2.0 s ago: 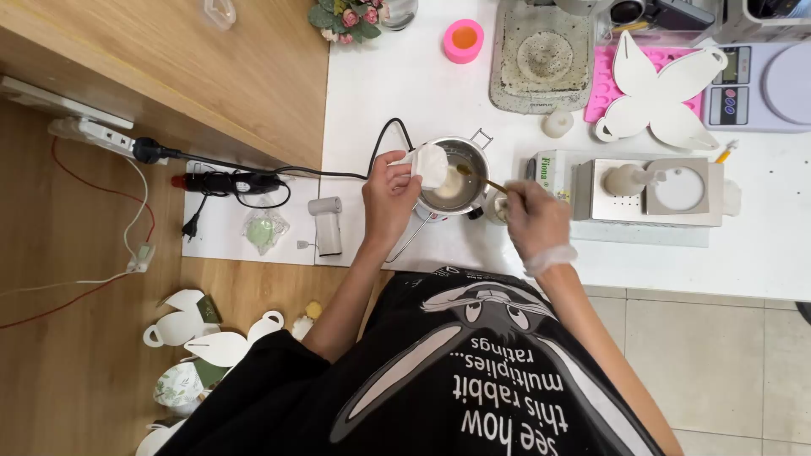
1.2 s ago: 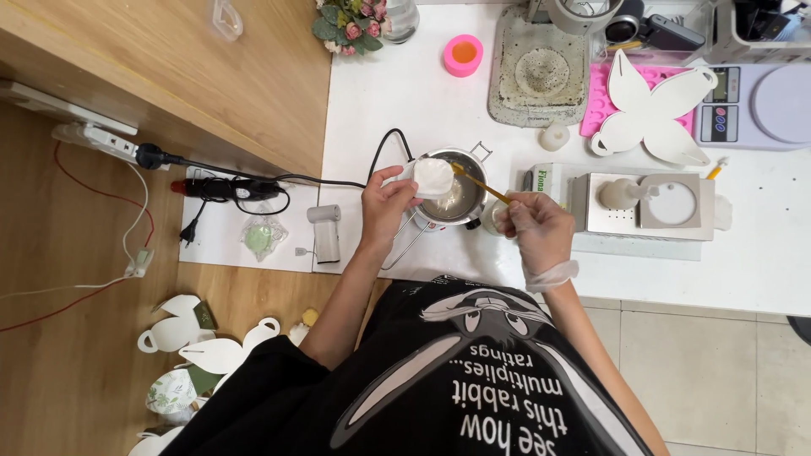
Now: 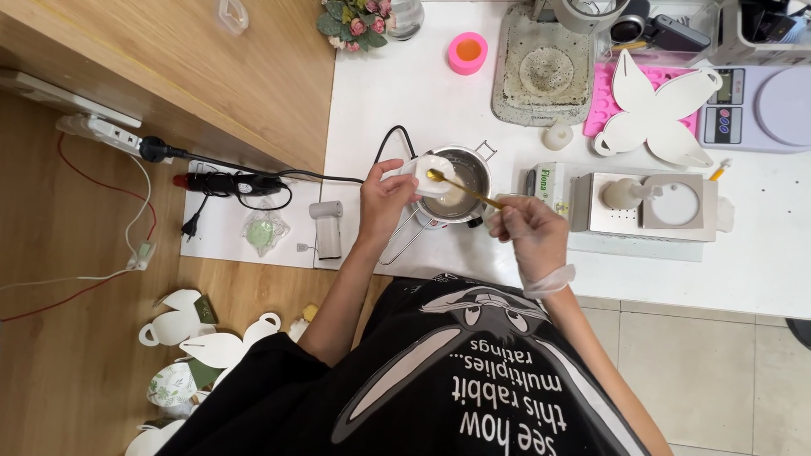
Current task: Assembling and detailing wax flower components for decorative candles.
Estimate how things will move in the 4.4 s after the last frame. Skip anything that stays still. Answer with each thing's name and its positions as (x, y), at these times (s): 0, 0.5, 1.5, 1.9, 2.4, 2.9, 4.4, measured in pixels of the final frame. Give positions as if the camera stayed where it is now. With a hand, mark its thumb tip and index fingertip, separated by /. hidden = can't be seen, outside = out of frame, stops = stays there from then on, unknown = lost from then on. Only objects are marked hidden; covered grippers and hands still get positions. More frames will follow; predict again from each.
long gold spoon: (468, 191) (489, 177) (464, 187) (464, 189) (494, 184) (474, 195) (487, 194)
right hand: (507, 209)/(500, 202) (515, 202)/(511, 192) (498, 208)/(489, 203) (499, 212)/(491, 204) (519, 206)/(516, 195) (499, 201)/(494, 200) (523, 207)/(516, 203)

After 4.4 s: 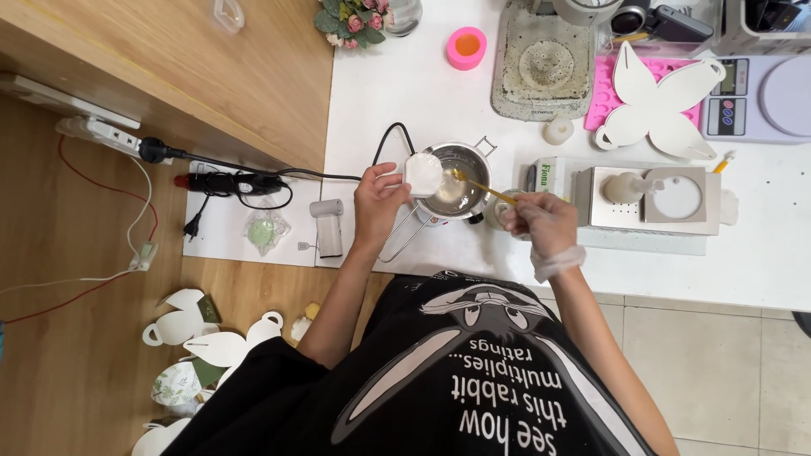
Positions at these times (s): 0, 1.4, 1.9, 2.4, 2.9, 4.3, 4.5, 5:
white wax flower piece: (423, 175) (424, 166) (429, 160) (429, 168) (424, 177) (426, 180) (440, 185) (436, 175)
right hand: (522, 201)/(515, 198) (509, 200)/(504, 199) (511, 222)/(503, 215) (515, 212)/(508, 206) (520, 204)/(513, 200) (529, 203)/(521, 199) (514, 209)/(505, 201) (526, 208)/(520, 197)

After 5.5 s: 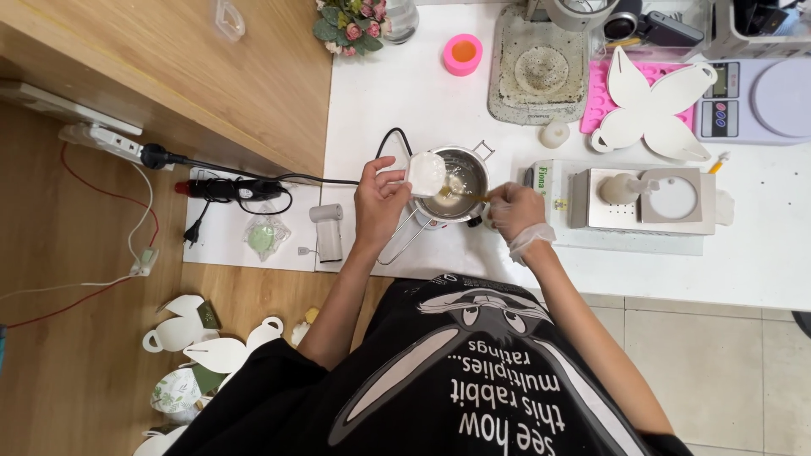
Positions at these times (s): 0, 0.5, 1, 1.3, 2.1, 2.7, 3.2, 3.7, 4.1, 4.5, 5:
long gold spoon: (471, 198) (483, 180) (478, 202) stops
white wax flower piece: (427, 174) (428, 172) (430, 181) (435, 174) (418, 181) (449, 173) (435, 171) hidden hidden hidden (463, 168)
flat white wax disc: (725, 206) (725, 206) (725, 206) (725, 206) (710, 216) (780, 167) (459, 173) (447, 177) (449, 180) (456, 182) (463, 186)
left hand: (409, 186)/(394, 161) (409, 183)/(396, 162) (420, 191)/(412, 164) (424, 186)/(421, 158) (406, 198)/(404, 183) (441, 191)/(436, 164) (439, 181)/(438, 166) (443, 187)/(441, 167) (443, 191)/(439, 168) (448, 195)/(437, 160) (454, 194)/(439, 145)
right hand: (496, 197)/(488, 199) (516, 198)/(509, 194) (492, 205)/(493, 188) (521, 214)/(539, 185) (684, 234)/(723, 205) (779, 186)/(790, 170) (474, 174)/(481, 156) (470, 174)/(478, 166) (470, 184)/(480, 153) (458, 189)/(460, 176) (452, 188)/(454, 175)

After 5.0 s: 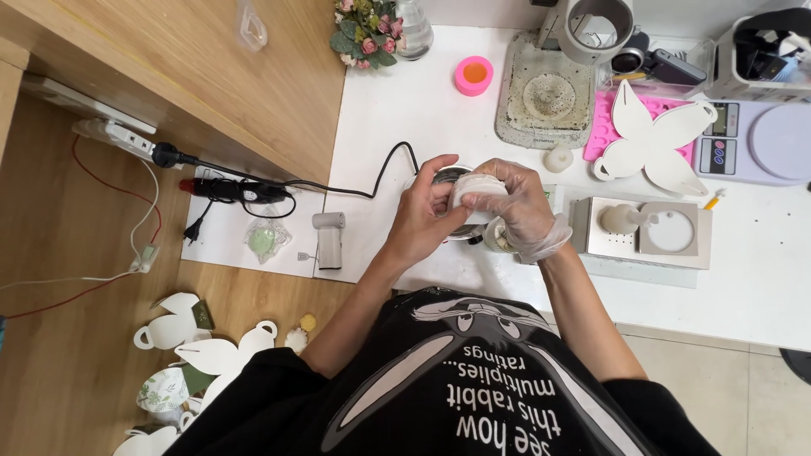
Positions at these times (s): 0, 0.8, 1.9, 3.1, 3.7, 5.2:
flat white wax disc: (478, 200) (468, 190) (470, 181) (461, 172) (483, 179) (512, 165)
left hand: (469, 207)/(456, 158) (460, 202)/(448, 156) (461, 194)/(449, 157) (449, 186)/(439, 156) (466, 204)/(436, 167) unknown
right hand: (467, 201)/(469, 188) (475, 186)/(474, 178) (467, 188)/(469, 177) (456, 194)/(467, 167) (493, 181)/(488, 176) (523, 165)/(513, 158)

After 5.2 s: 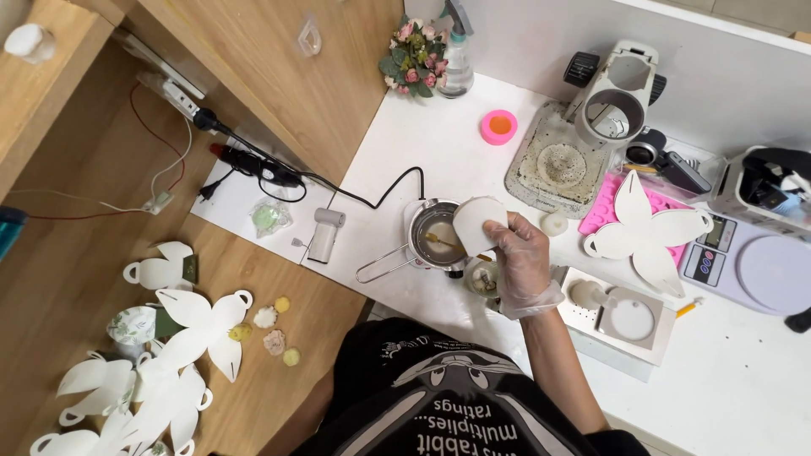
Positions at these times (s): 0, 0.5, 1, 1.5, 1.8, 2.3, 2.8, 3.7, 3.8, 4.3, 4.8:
flat white wax disc: (480, 224) (481, 223) (469, 219) (467, 219) (472, 220) (482, 211) (472, 204) (463, 205) (467, 205) (462, 207) (460, 209)
crumpled white tissue: hidden (299, 310) (363, 287) (363, 298) (397, 307) (377, 279) (359, 256) hidden hidden hidden hidden
right hand: (491, 227)/(486, 218) (490, 227)/(487, 217) (480, 223)/(476, 211) (477, 224)/(477, 214) (481, 223)/(482, 212) (490, 217)/(492, 208) (484, 206)/(484, 198) (475, 209)/(477, 200) stops

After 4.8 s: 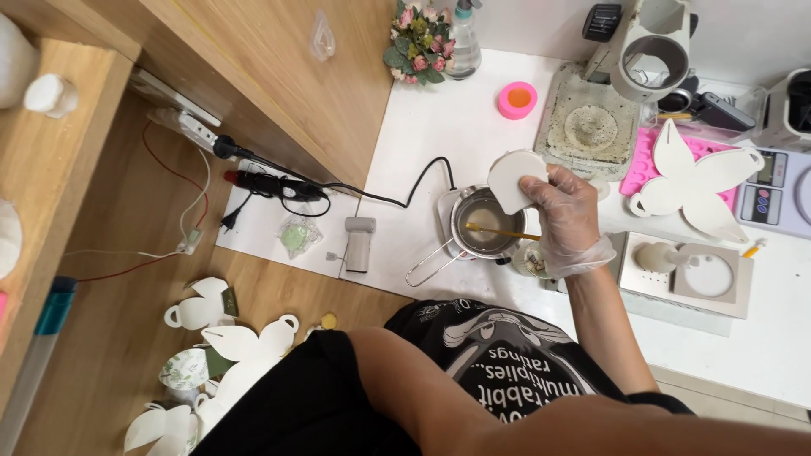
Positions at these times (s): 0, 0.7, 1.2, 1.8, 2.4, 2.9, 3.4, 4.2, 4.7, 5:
flat white wax disc: (517, 180) (517, 187) (536, 190) (521, 195) (522, 189) (520, 199) (522, 200) (542, 197) (503, 202) (496, 210)
left hand: (521, 189)/(520, 189) (520, 199)/(521, 197) (726, 404)/(728, 393) (408, 353)/(413, 349) (397, 369)/(404, 363) (412, 413)/(420, 414) (442, 360)/(435, 360) (411, 328)/(408, 331) (490, 206)/(494, 201) (489, 212)/(491, 207)
right hand: (529, 181)/(526, 168) (524, 188)/(524, 175) (543, 191)/(543, 176) (533, 195)/(530, 185) (531, 190)/(528, 183) (527, 198)/(523, 192) (534, 200)/(529, 194) (551, 198)/(547, 191) (513, 203)/(510, 198) (503, 205)/(497, 194)

